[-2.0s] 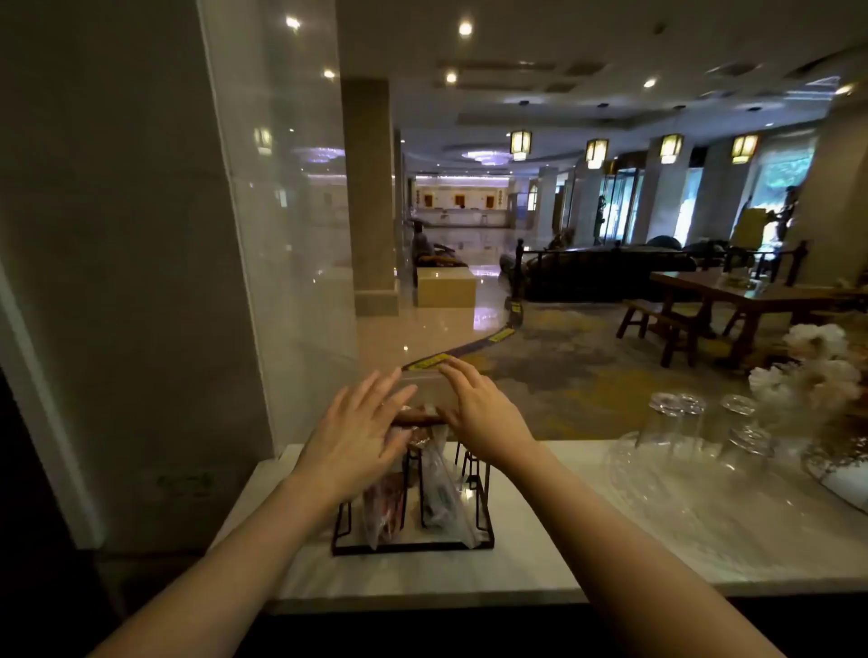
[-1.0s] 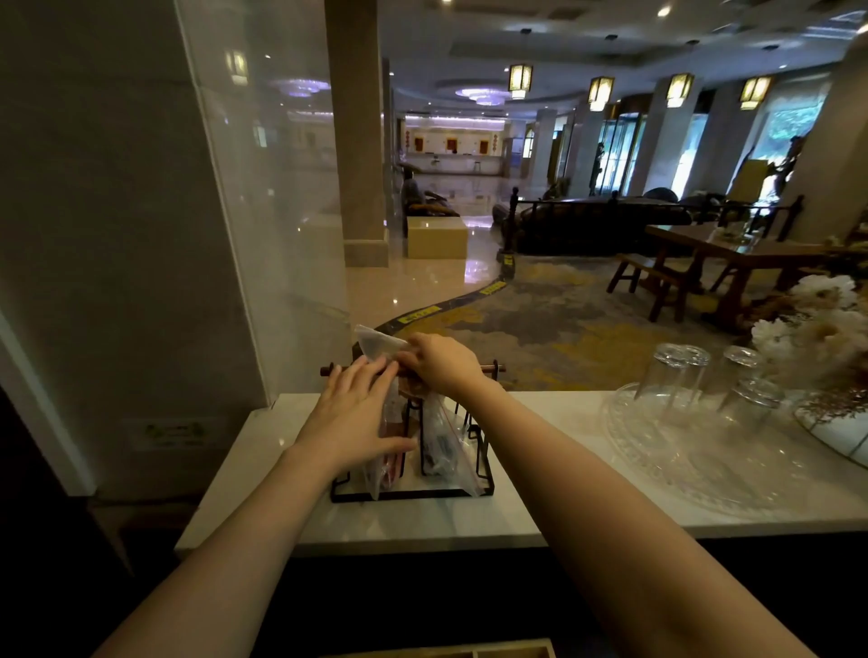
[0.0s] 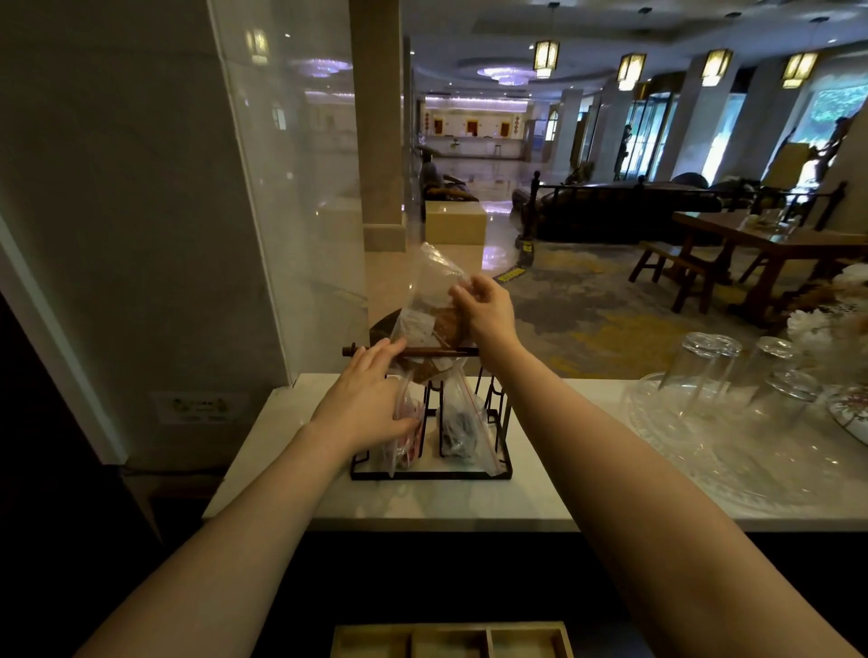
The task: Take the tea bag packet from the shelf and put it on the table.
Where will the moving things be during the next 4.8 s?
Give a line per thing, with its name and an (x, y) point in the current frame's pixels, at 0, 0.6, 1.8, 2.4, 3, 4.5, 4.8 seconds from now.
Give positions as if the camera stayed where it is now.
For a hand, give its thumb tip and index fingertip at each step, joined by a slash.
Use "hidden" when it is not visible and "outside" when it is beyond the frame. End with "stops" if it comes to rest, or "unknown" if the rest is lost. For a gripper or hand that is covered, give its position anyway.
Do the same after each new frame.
clear zip bag of brown tea bags: (434, 315) (496, 265) (432, 492) (404, 517) (399, 571) outside outside
clear zip bag of grey-green tea bags: (465, 426) (465, 426) hidden (455, 426) (498, 461) outside outside
clear zip bag of red tea bags: (399, 437) (399, 437) hidden hidden (337, 553) outside outside
left hand: (425, 414)/(402, 406) (406, 380)/(398, 407) (419, 392)/(422, 385) (386, 412)/(387, 422) (382, 431)/(367, 467) outside outside
right hand: (451, 289)/(451, 296) (531, 185)/(518, 198) (421, 377)/(424, 380) (470, 422)/(473, 419) (533, 363)/(516, 371) outside outside

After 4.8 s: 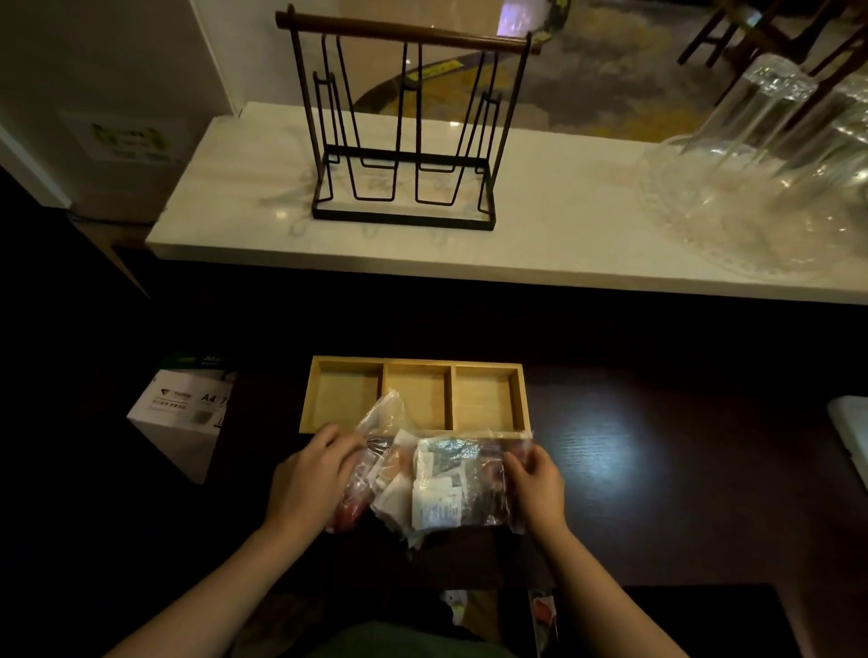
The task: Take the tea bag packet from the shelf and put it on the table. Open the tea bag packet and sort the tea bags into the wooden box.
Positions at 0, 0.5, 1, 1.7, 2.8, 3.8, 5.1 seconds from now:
clear zip bag of brown tea bags: (393, 482) (401, 511) stops
clear zip bag of grey-green tea bags: (461, 482) (483, 496) (460, 498) (428, 508) (438, 488) (343, 370) (309, 372)
clear zip bag of red tea bags: (354, 495) (354, 500) (304, 517) stops
left hand: (361, 458)/(363, 447) (338, 507)/(346, 475) (450, 462)/(449, 468) (410, 457)/(414, 475) (423, 437)/(425, 463) (289, 360)/(313, 368) (259, 310)/(247, 343)
right hand: (507, 456)/(507, 458) (538, 472)/(533, 478) (444, 462)/(443, 460) (407, 485)/(416, 465) (423, 465)/(419, 433) (417, 334)/(415, 318) (382, 376)/(380, 376)

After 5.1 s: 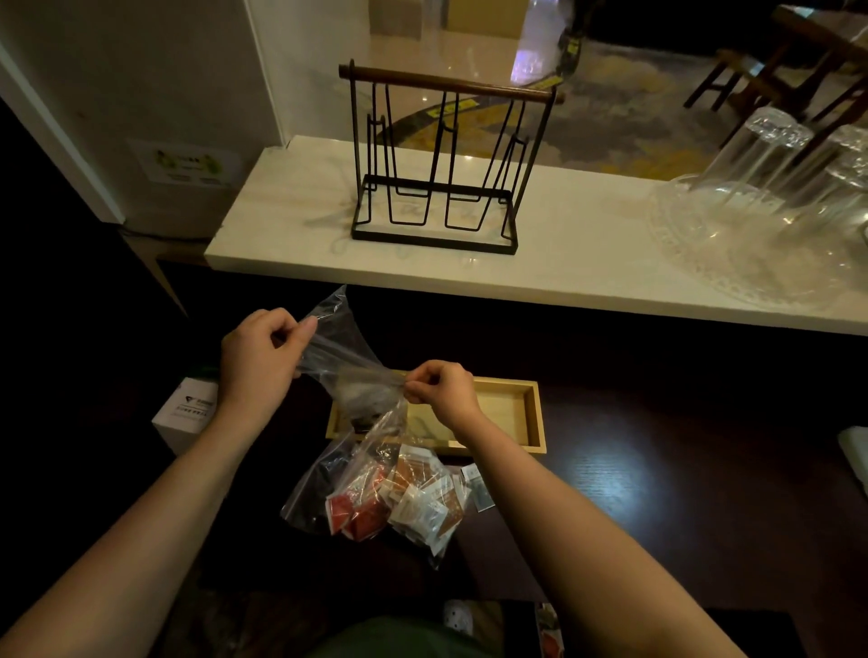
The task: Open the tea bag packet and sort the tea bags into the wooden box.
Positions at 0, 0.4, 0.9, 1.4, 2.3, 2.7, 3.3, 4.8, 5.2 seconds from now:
clear zip bag of brown tea bags: (426, 499) (426, 499) (426, 499) (426, 499) (444, 495) (439, 503) (448, 499) (480, 481) (479, 478)
clear zip bag of grey-green tea bags: (353, 373) (359, 359) (443, 390) (585, 410) (583, 418) stops
left hand: (309, 317)/(296, 346) (312, 309)/(299, 338) (390, 390)/(381, 394) (379, 439)/(371, 428) (423, 460)/(425, 471) (429, 468)/(419, 473) (437, 467)/(436, 470) (428, 449)/(426, 453) (428, 446)/(430, 446)
right hand: (408, 386)/(406, 386) (417, 382)/(415, 381) (513, 378)/(508, 375) (619, 437)/(613, 427) (410, 473)/(427, 456) (414, 472)/(422, 452) (432, 469)/(427, 457) (523, 458)/(520, 457) (513, 438)/(508, 429)

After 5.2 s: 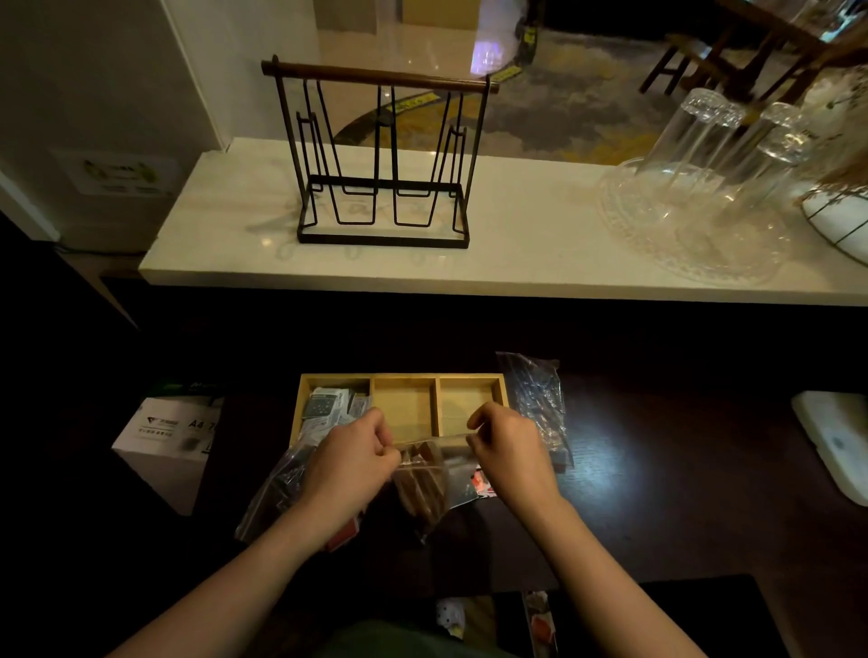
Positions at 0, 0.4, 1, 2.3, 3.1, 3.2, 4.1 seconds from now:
clear zip bag of brown tea bags: (431, 479) (418, 488) (393, 454) (437, 383) (450, 381) (455, 385) (472, 380)
left hand: (389, 449)/(388, 449) (397, 444)/(397, 450) (352, 430)/(394, 453) (382, 329)/(392, 339) (423, 323)/(430, 332) (428, 326)/(434, 336) (457, 323)/(463, 332)
right hand: (475, 433)/(470, 424) (395, 458)/(398, 419) (400, 385)/(400, 386) (491, 386)/(486, 380) (498, 393)/(492, 389) (500, 397)/(494, 395) (509, 402)/(496, 391)

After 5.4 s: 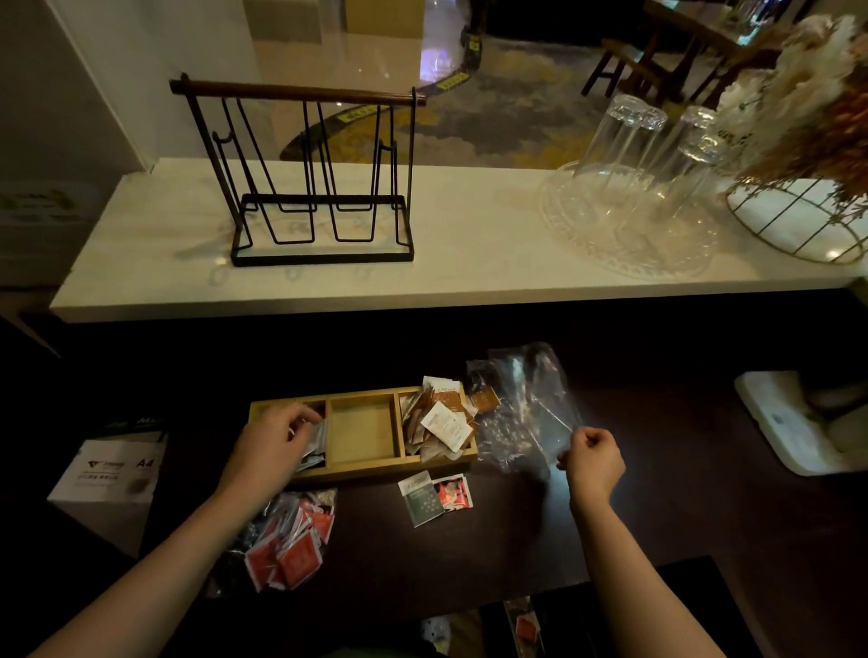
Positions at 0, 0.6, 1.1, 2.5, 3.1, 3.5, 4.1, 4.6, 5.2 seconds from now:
clear zip bag of brown tea bags: (536, 404) (540, 413) (548, 417) stops
clear zip bag of red tea bags: (282, 540) (280, 538) (267, 541) (318, 540) (332, 529) (349, 527) (346, 528) (346, 514) (327, 522)
left hand: (309, 419)/(319, 415) (260, 472)/(255, 464) (238, 513)/(232, 526) (333, 486)/(321, 506) (343, 475)/(339, 494) (349, 478)/(339, 494) (344, 484)/(337, 502) (302, 481)/(286, 496) (300, 471)/(300, 487)
right hand: (579, 435)/(571, 436) (544, 439)/(559, 441) (393, 474)/(388, 467) (330, 493)/(322, 494) (333, 479)/(327, 463) (356, 487)/(344, 479) (344, 493)/(342, 490) (406, 459)/(397, 457) (307, 479)/(318, 471)

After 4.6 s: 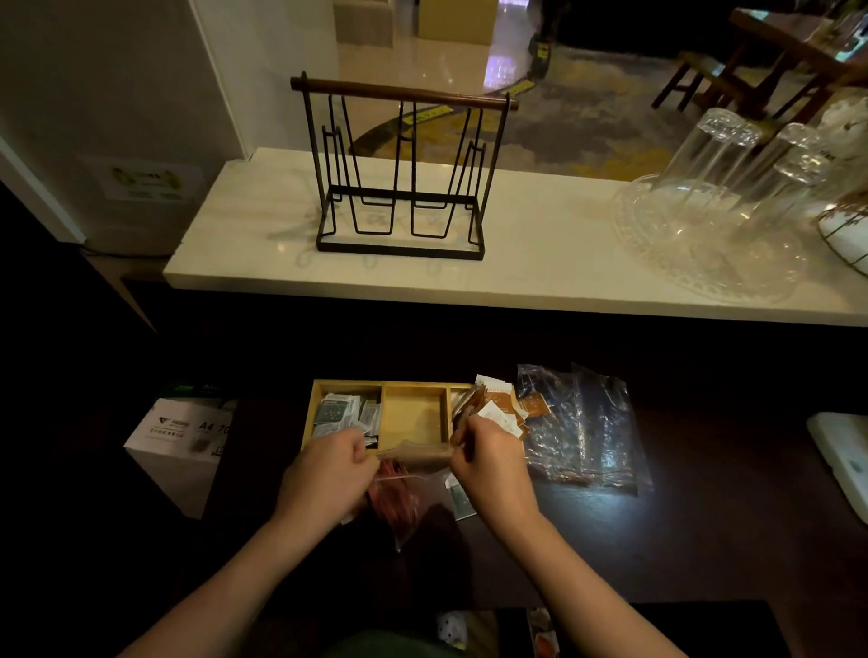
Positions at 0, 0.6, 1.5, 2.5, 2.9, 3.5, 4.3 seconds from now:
clear zip bag of red tea bags: (407, 491) (390, 496) (346, 405) (379, 392) (381, 389) (395, 382) (420, 376)
left hand: (365, 455)/(353, 467) (368, 445)/(365, 460) (282, 372)/(289, 395) (340, 331)/(334, 350) (354, 319)/(346, 339) (370, 313)/(362, 332) (407, 309)/(398, 325)
right hand: (462, 449)/(454, 446) (371, 454)/(380, 449) (419, 374)/(417, 369) (430, 392)/(428, 383) (435, 397)/(425, 384) (441, 388)/(435, 381) (474, 394)/(469, 387)

